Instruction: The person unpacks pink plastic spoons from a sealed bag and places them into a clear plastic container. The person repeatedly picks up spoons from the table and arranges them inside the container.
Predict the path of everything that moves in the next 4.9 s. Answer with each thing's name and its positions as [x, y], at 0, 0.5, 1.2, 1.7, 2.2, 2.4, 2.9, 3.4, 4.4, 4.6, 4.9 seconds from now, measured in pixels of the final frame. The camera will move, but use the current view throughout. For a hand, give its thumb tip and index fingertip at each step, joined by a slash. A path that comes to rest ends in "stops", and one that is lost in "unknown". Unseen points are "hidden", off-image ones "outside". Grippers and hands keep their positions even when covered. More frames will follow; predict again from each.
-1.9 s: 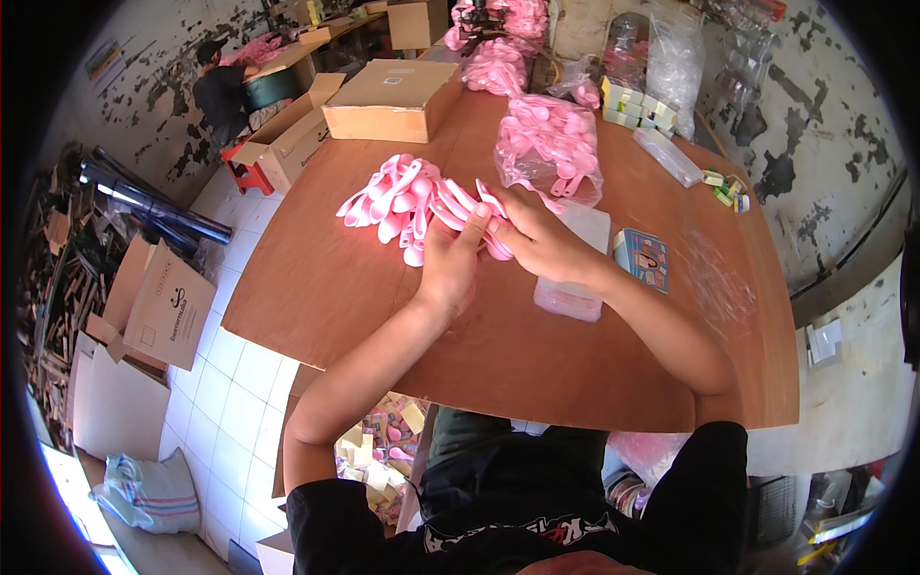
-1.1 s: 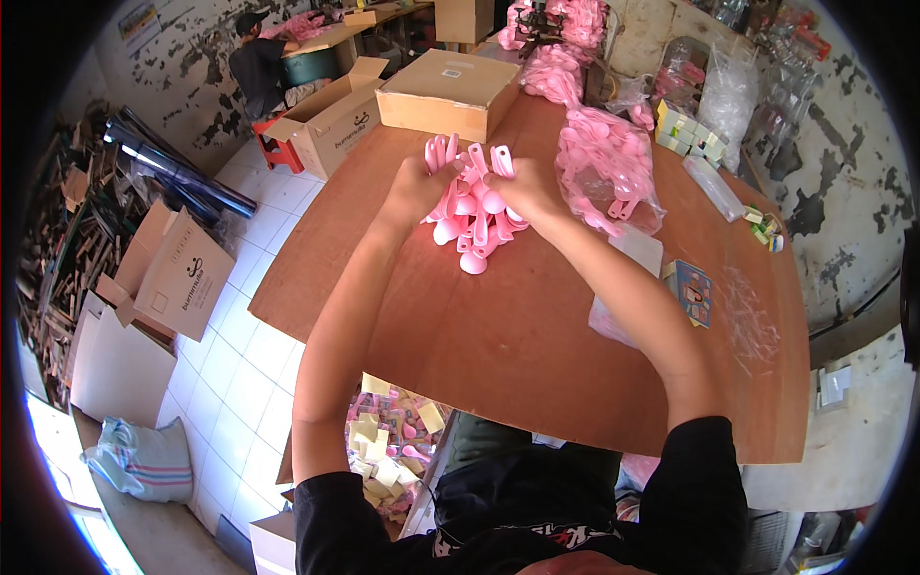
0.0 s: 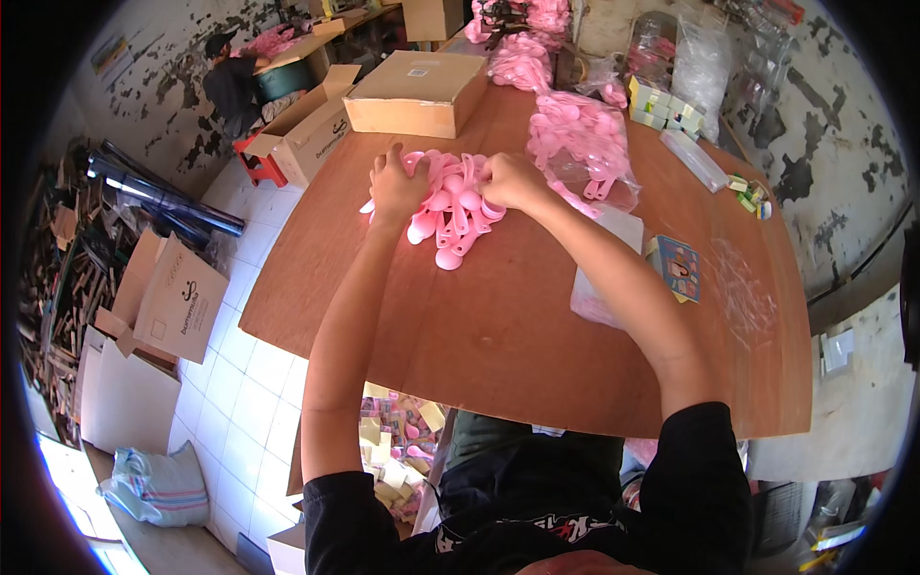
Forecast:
bunch of pink spoons: hidden hidden hidden [579, 233] [484, 199] [450, 166] [436, 164] hidden hidden hidden hidden
left hand: [428, 161]/[396, 141] [428, 146]/[406, 118] [517, 192]/[516, 173] [565, 206]/[584, 224] [477, 201]/[471, 182] [448, 183]/[434, 166] [425, 172]/[403, 146] [469, 187]/[453, 151] [493, 222]/[491, 196] [493, 226]/[495, 199] [509, 225]/[512, 202]
right hand: [478, 187]/[484, 181] [583, 190]/[585, 181] [570, 179]/[576, 165] [582, 236]/[570, 219] [494, 194]/[486, 181] [454, 174]/[449, 163] [460, 180]/[466, 171] [552, 188]/[557, 182] [531, 140]/[544, 135] [546, 143]/[557, 132] [549, 160]/[562, 143]

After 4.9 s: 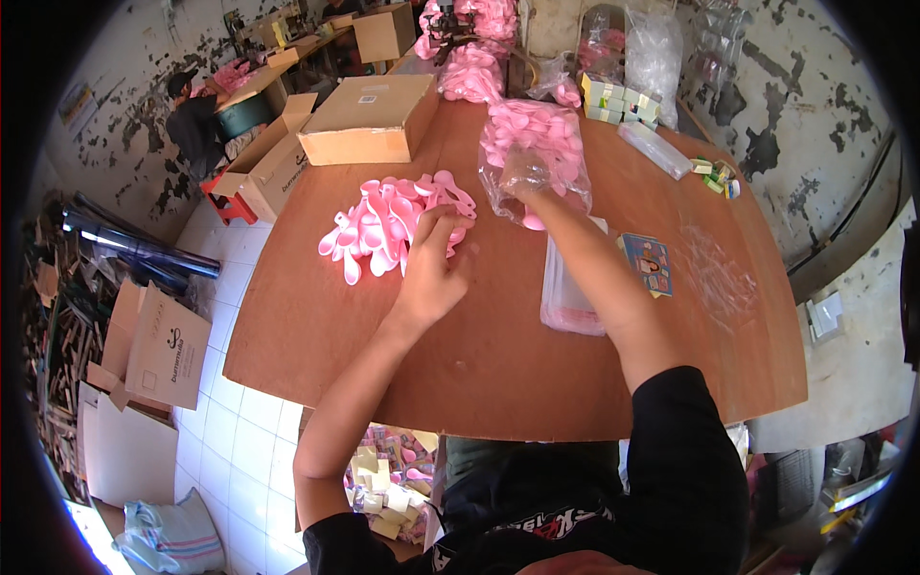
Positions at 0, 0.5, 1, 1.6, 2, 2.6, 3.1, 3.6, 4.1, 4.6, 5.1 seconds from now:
bunch of pink spoons: hidden [527, 213] [489, 269] [459, 264] [357, 214] [334, 187] [400, 184] hidden hidden hidden hidden
pink plastic spoon: hidden hidden hidden hidden hidden [490, 229] [435, 208] hidden hidden hidden hidden
bunch of pink spoons: hidden hidden hidden hidden hidden hidden hidden hidden [530, 198] [538, 262] [482, 255]
left hand: [468, 247]/[468, 223] [506, 215]/[509, 213] [489, 239]/[501, 242] [468, 245]/[470, 239] [374, 208]/[368, 206] [354, 190]/[343, 187] [406, 186]/[385, 178] [447, 228]/[429, 191] [501, 303]/[496, 260] [521, 247]/[536, 251] [467, 244]/[489, 230]
right hand: [507, 172]/[518, 152] [521, 205]/[520, 204] [506, 293]/[487, 271] [534, 235]/[535, 226] [528, 207]/[529, 201] [488, 251]/[500, 230] [443, 218]/[448, 208] [526, 161]/[532, 149] [518, 180]/[531, 164] [529, 270]/[530, 238] [483, 265]/[487, 215]

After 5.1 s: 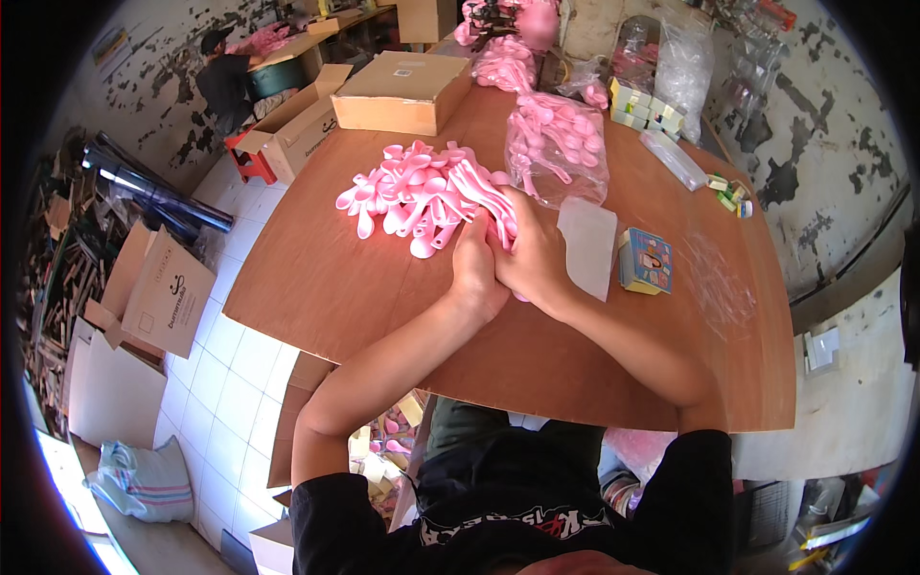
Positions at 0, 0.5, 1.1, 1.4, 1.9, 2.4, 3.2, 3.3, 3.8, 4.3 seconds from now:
bunch of pink spoons: [492, 204] [473, 195] [498, 156] [460, 144] [430, 147] [436, 143] [436, 143] [436, 143] hidden hidden
pink plastic spoon: hidden hidden [385, 161] [411, 123] [398, 126] [445, 222] [451, 239] [438, 241] [400, 132] hidden
bunch of pink spoons: hidden hidden hidden hidden hidden hidden [519, 149] [505, 155] [437, 157] [453, 172]
left hand: [479, 211]/[502, 203] [470, 206]/[493, 196] [410, 165]/[423, 161] [414, 143]/[414, 149] [412, 144]/[403, 158] [446, 246]/[439, 239] [455, 265]/[450, 263] [446, 267]/[439, 265] [399, 153]/[391, 155] [406, 154]/[391, 144]
right hand: [492, 232]/[502, 185] [490, 219]/[496, 184] [504, 162]/[504, 156] [463, 146]/[460, 151] [431, 164]/[444, 141] [533, 188]/[543, 191] [530, 151]/[535, 147] [521, 160]/[524, 159] [456, 181]/[447, 168] [461, 200]/[462, 177]

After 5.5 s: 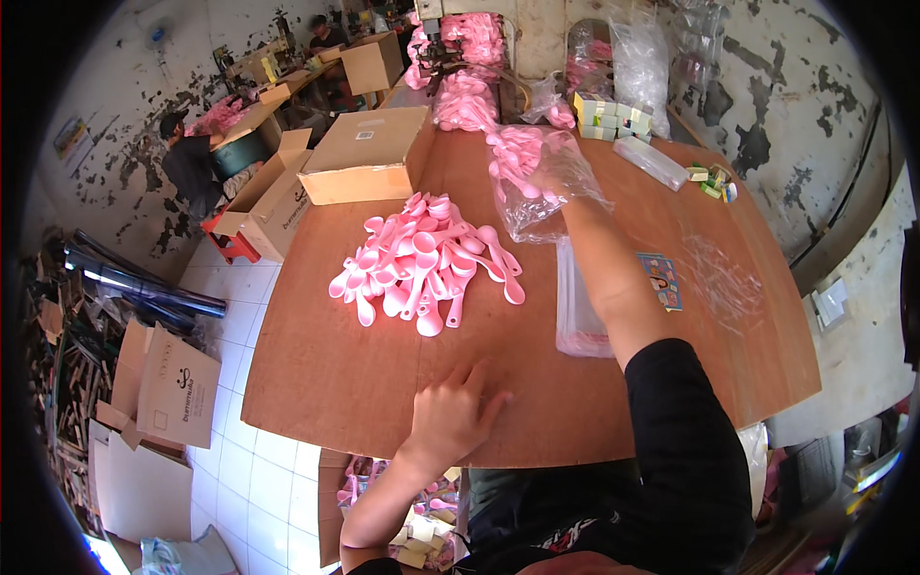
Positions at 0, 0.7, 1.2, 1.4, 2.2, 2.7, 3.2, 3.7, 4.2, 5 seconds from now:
bunch of pink spoons: hidden [539, 215] [563, 245] [586, 264] [594, 295] [596, 309] [581, 307] [580, 278] [564, 252] [547, 255]
bunch of pink spoons: hidden hidden hidden hidden [566, 283] [545, 295] [534, 294] [518, 288] [487, 278] [415, 210]
left hand: [504, 396]/[488, 363] [513, 395]/[484, 376] [565, 311]/[555, 295] [585, 306]/[579, 298] [584, 281]/[598, 276] [577, 298]/[582, 279] [565, 293]/[582, 291] [527, 274]/[550, 276] [519, 272]/[520, 268] [430, 223]/[413, 230]
right hand: [535, 172]/[553, 142] [539, 211]/[550, 192] [583, 266]/[575, 243] [603, 282]/[595, 251] [594, 309]/[603, 283] [590, 323]/[605, 308] [574, 333]/[587, 316] [575, 300]/[588, 294] [573, 267]/[568, 254] [549, 266]/[555, 233]

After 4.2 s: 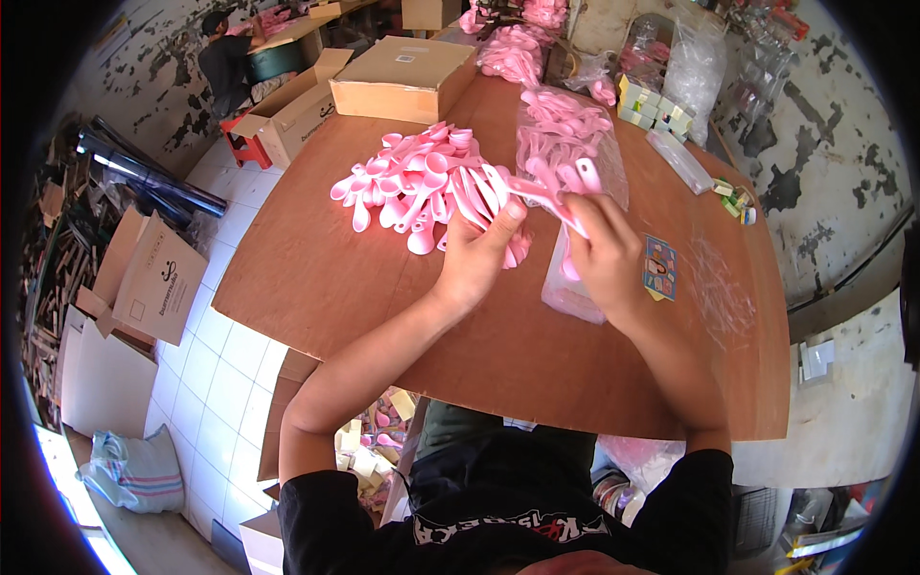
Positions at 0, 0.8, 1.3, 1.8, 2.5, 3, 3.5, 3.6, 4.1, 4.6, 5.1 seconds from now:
bunch of pink spoons: [566, 196] [549, 198] [553, 195] [426, 273] [441, 286] [428, 275] [409, 102] [435, 102] hidden hidden hidden
bunch of pink spoons: [483, 201] [429, 131] hidden hidden hidden hidden hidden hidden hidden hidden hidden
left hand: [516, 202]/[518, 201] [441, 146]/[422, 151] [490, 169]/[472, 148] [418, 256]/[446, 249] [450, 268]/[460, 275] [441, 258]/[455, 271] [416, 114]/[396, 117] [434, 116]/[412, 112] [425, 135]/[395, 126] [502, 344]/[496, 312] [500, 350]/[495, 323]
right hand: [572, 213]/[570, 198] [548, 209]/[562, 178] [553, 209]/[562, 188] [472, 277]/[474, 258] [553, 198]/[553, 188] [558, 212]/[554, 194] [491, 157]/[492, 143] [483, 150]/[489, 138] [491, 215]/[498, 203] [533, 134]/[535, 126] [540, 139]/[545, 133]

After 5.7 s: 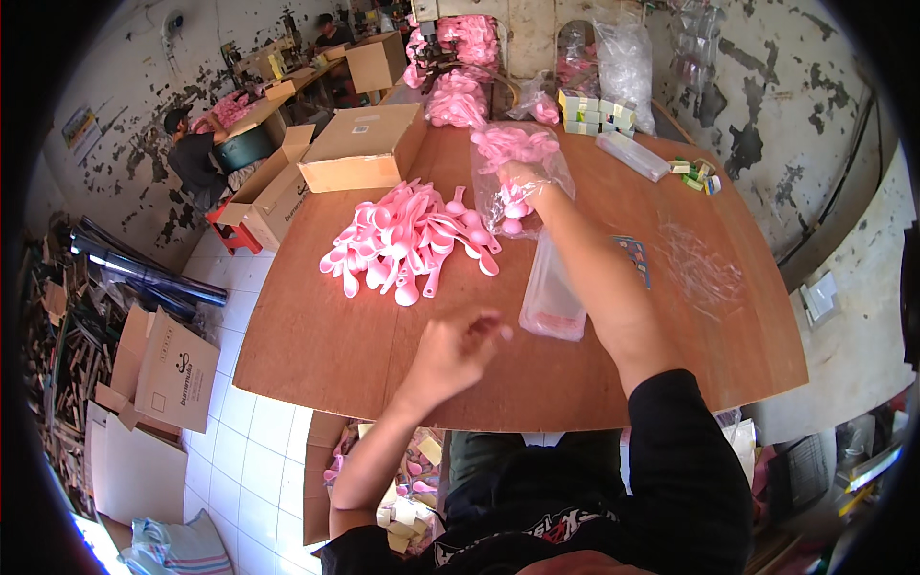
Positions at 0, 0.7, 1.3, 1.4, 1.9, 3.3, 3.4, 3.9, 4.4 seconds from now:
bunch of pink spoons: [515, 206] [522, 242] [491, 272] [486, 272] [496, 247] [539, 234] [536, 235] [466, 290] [432, 328]
bunch of pink spoons: hidden hidden [454, 238] [450, 244] [419, 253] [398, 192] [398, 191] [416, 184] [416, 184]
left hand: [502, 329]/[494, 311] [525, 232]/[520, 233] [477, 252]/[492, 244] [469, 256]/[481, 244] [449, 251]/[446, 228] [394, 203]/[374, 188] [392, 204]/[372, 188] [450, 271]/[471, 257] [418, 310]/[445, 304]
right hand: [503, 160]/[501, 157] [506, 219]/[498, 225] [476, 228]/[473, 229] [477, 227]/[467, 224] [495, 209]/[491, 207] [520, 180]/[507, 196] [519, 180]/[502, 196] [453, 237]/[449, 251] [523, 232]/[525, 231]

